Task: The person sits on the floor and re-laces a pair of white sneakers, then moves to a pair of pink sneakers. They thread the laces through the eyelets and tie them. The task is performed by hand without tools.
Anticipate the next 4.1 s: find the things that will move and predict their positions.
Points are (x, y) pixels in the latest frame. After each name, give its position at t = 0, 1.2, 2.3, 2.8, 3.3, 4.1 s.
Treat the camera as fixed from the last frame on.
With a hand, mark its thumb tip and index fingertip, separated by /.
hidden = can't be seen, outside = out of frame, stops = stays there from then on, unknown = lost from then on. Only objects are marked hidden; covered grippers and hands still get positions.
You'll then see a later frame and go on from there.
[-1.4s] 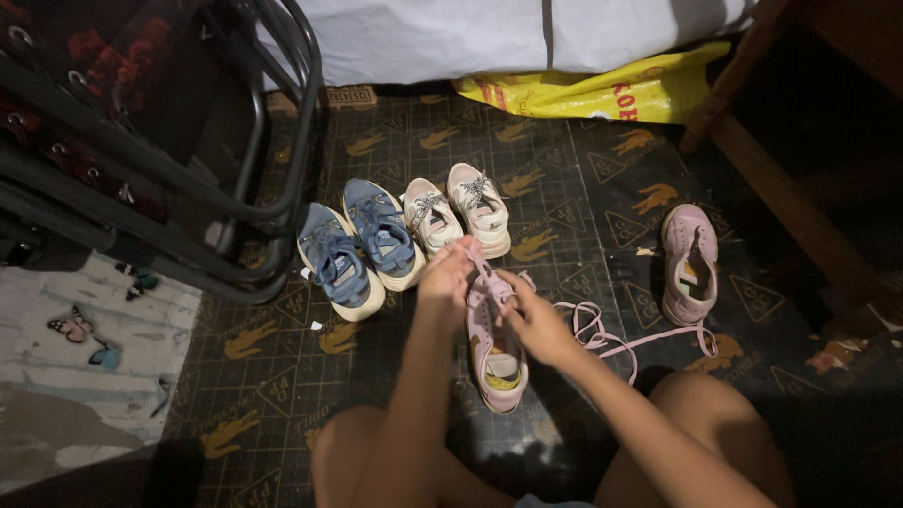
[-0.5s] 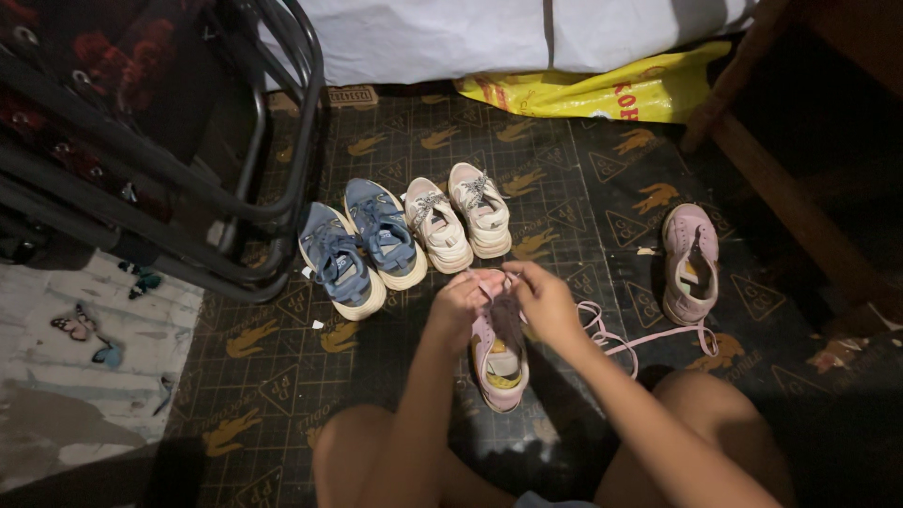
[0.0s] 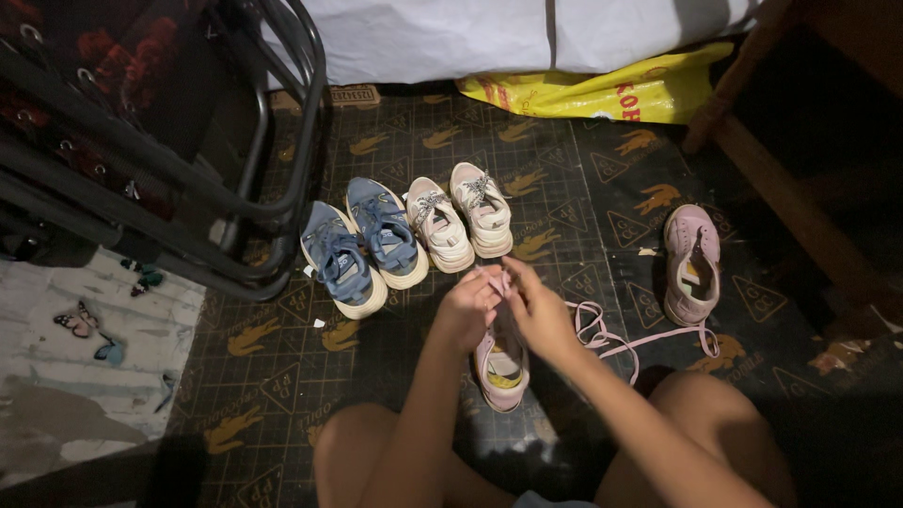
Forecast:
pink shoelace: (495, 285) (498, 290) (511, 261) (513, 259) (499, 267) (512, 283)
left hand: (483, 276)/(496, 272) (486, 273)/(495, 260) (473, 284)/(480, 285) (498, 249)/(501, 252) (486, 254)/(479, 253) (521, 332)/(507, 312)
right hand: (510, 295)/(509, 259) (502, 268)/(502, 270) (590, 201)/(584, 211) (570, 217)/(565, 220) (506, 266)/(505, 269) (538, 251)/(534, 258)

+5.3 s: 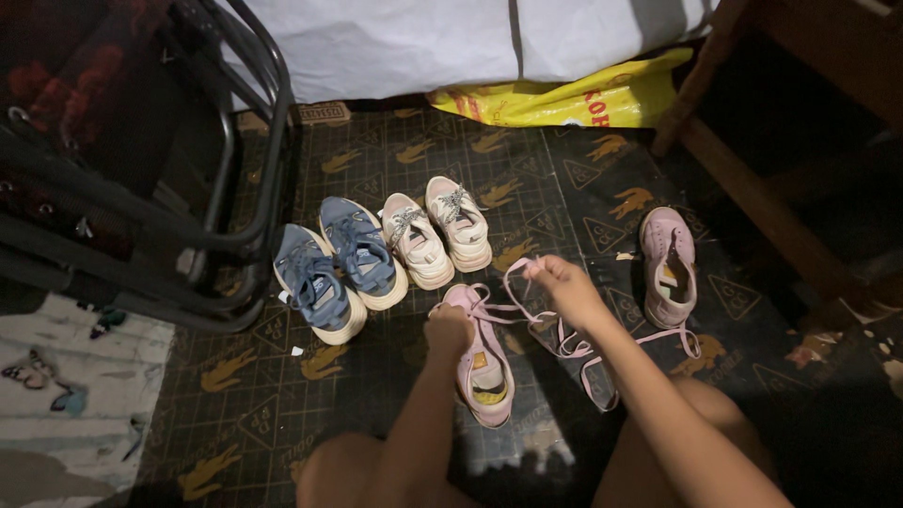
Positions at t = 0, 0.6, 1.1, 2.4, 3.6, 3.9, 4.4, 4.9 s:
pink shoelace: (514, 296) (499, 294) (484, 295) (493, 306) (522, 305) (514, 269) (498, 268) (489, 293)
left hand: (469, 320)/(463, 317) (443, 281)/(428, 259) (476, 274)/(478, 274) (491, 350)/(480, 328) (537, 311)/(542, 305) (470, 290)/(476, 290) (478, 255)/(484, 262) (498, 249)/(503, 251)
right hand: (534, 271)/(527, 279) (517, 265)/(510, 270) (501, 292)/(491, 282) (502, 295)/(498, 297) (513, 248)/(508, 225) (610, 188)/(610, 169) (560, 226)/(553, 222) (491, 274)/(490, 288)

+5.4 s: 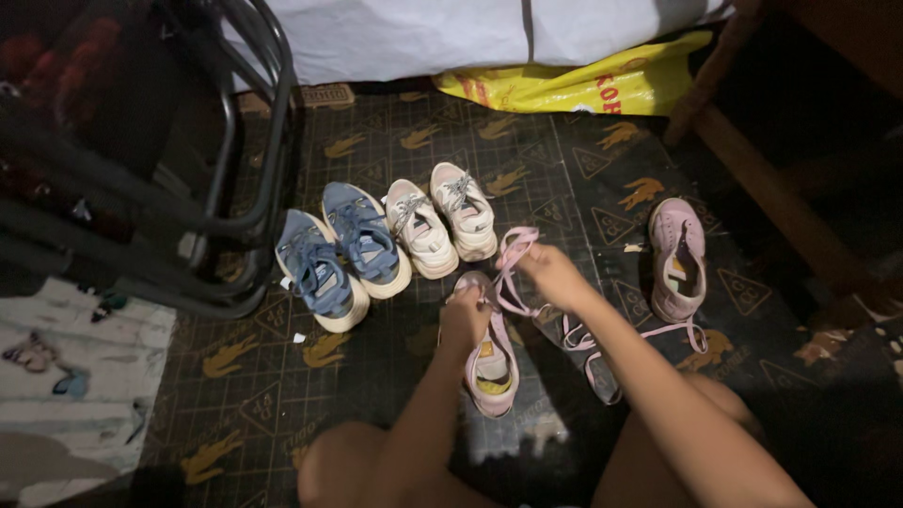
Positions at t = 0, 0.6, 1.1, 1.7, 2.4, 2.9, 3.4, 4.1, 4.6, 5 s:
pink shoelace: (508, 274) (513, 267) (512, 273) (511, 275) (521, 283) (555, 299) (536, 303) (491, 272) (463, 284) (481, 291)
left hand: (486, 304)/(481, 297) (483, 282)/(485, 278) (479, 290)/(480, 290) (482, 287)/(483, 273) (513, 281)/(514, 260) (496, 317)/(495, 306) (498, 306)/(500, 306) (491, 243)/(494, 230) (402, 263)/(383, 244) (479, 290)/(481, 294)
right hand: (514, 258)/(503, 266) (521, 248)/(509, 259) (518, 255)/(506, 263) (520, 258)/(508, 266) (532, 231)/(527, 216) (581, 189)/(570, 178) (530, 250)/(528, 253) (492, 282)/(491, 282) (519, 269)/(510, 268) (502, 282)/(492, 277)

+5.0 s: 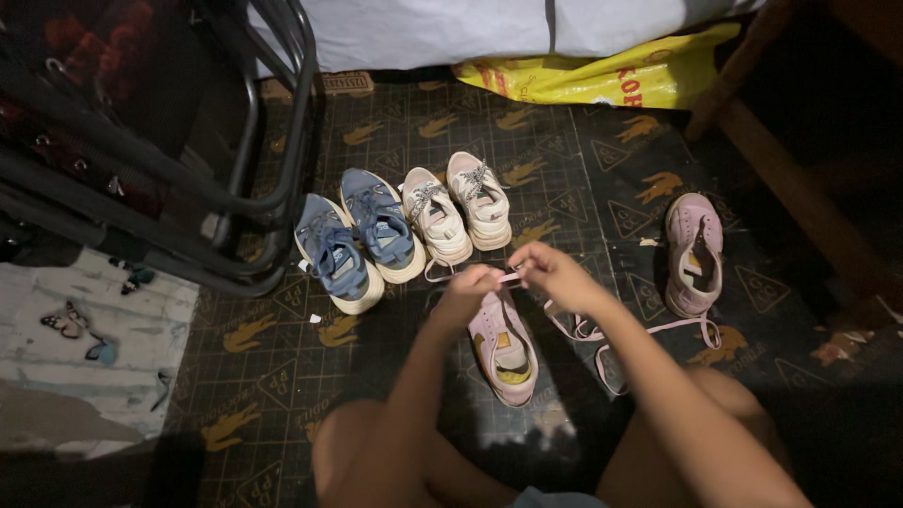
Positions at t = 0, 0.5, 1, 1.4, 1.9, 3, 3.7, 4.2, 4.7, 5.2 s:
pink shoelace: (501, 279) (498, 276) (496, 290) (488, 294) (483, 294) (470, 294) stops
left hand: (498, 279)/(500, 283) (431, 278)/(436, 291) (476, 302)/(471, 309) (488, 304)/(492, 308) (490, 303)/(491, 312) (469, 311)/(476, 303) (475, 309)/(476, 301) (476, 310)/(475, 300) (480, 313)/(475, 304) (491, 315)/(482, 308)
right hand: (522, 272)/(512, 266) (582, 269)/(582, 257) (524, 284)/(524, 291) (492, 307)/(486, 302) (501, 305)/(499, 302) (485, 299)/(485, 298) stops

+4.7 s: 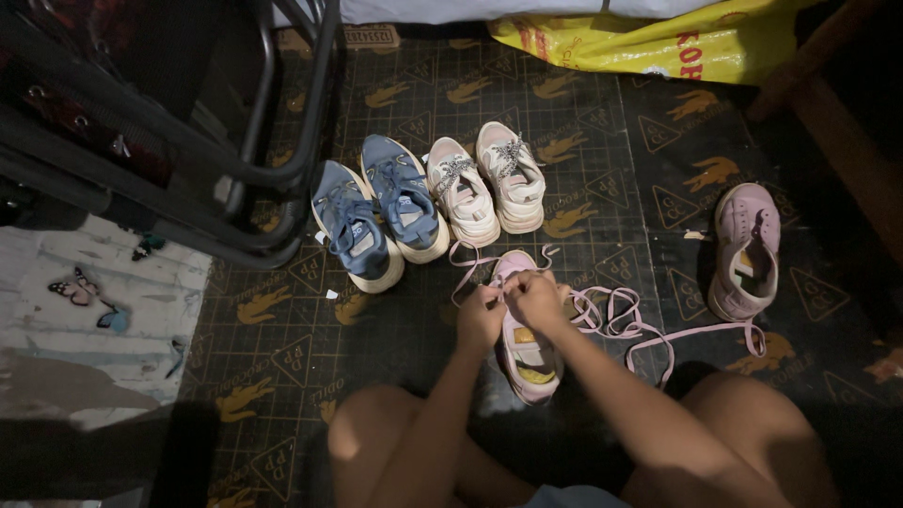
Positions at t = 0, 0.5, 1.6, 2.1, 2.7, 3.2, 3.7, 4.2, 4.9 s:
pink shoelace: (495, 284) (496, 286) (485, 281) (476, 279) (489, 268) (485, 273) (491, 271) (490, 271) (492, 295)
left hand: (504, 303)/(498, 292) (516, 308)/(507, 298) (473, 289)/(475, 286) (439, 261)/(446, 265) (494, 286)/(491, 288) (482, 293)/(476, 293) (481, 275)/(485, 278) (477, 265)/(481, 267) (486, 308)/(477, 302)
right hand: (510, 290)/(508, 290) (514, 289)/(511, 289) (516, 306)/(527, 284) (536, 312)/(539, 301) (535, 311)/(535, 299) (537, 309)/(535, 297) (545, 305)/(556, 301) (538, 299)/(546, 292) (525, 303)/(528, 289)

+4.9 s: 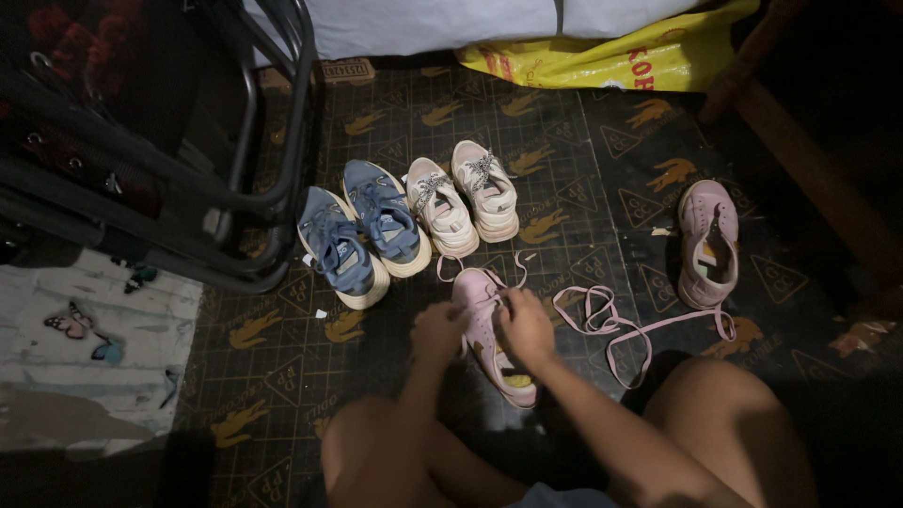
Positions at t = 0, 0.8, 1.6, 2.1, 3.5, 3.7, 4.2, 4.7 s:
left hand: (467, 317)/(458, 311) (474, 298)/(472, 296) (476, 302)/(477, 297) (475, 293)/(479, 299) (470, 309)/(466, 310) (468, 307)/(465, 307) (480, 302)/(476, 302) (483, 299)/(478, 295)
right hand: (502, 308)/(504, 295) (509, 300)/(502, 288) (497, 289)/(499, 289) (500, 301)/(496, 297) (499, 301)/(498, 297) (500, 301)/(499, 295) (508, 297)/(507, 292) (511, 311)/(525, 296)

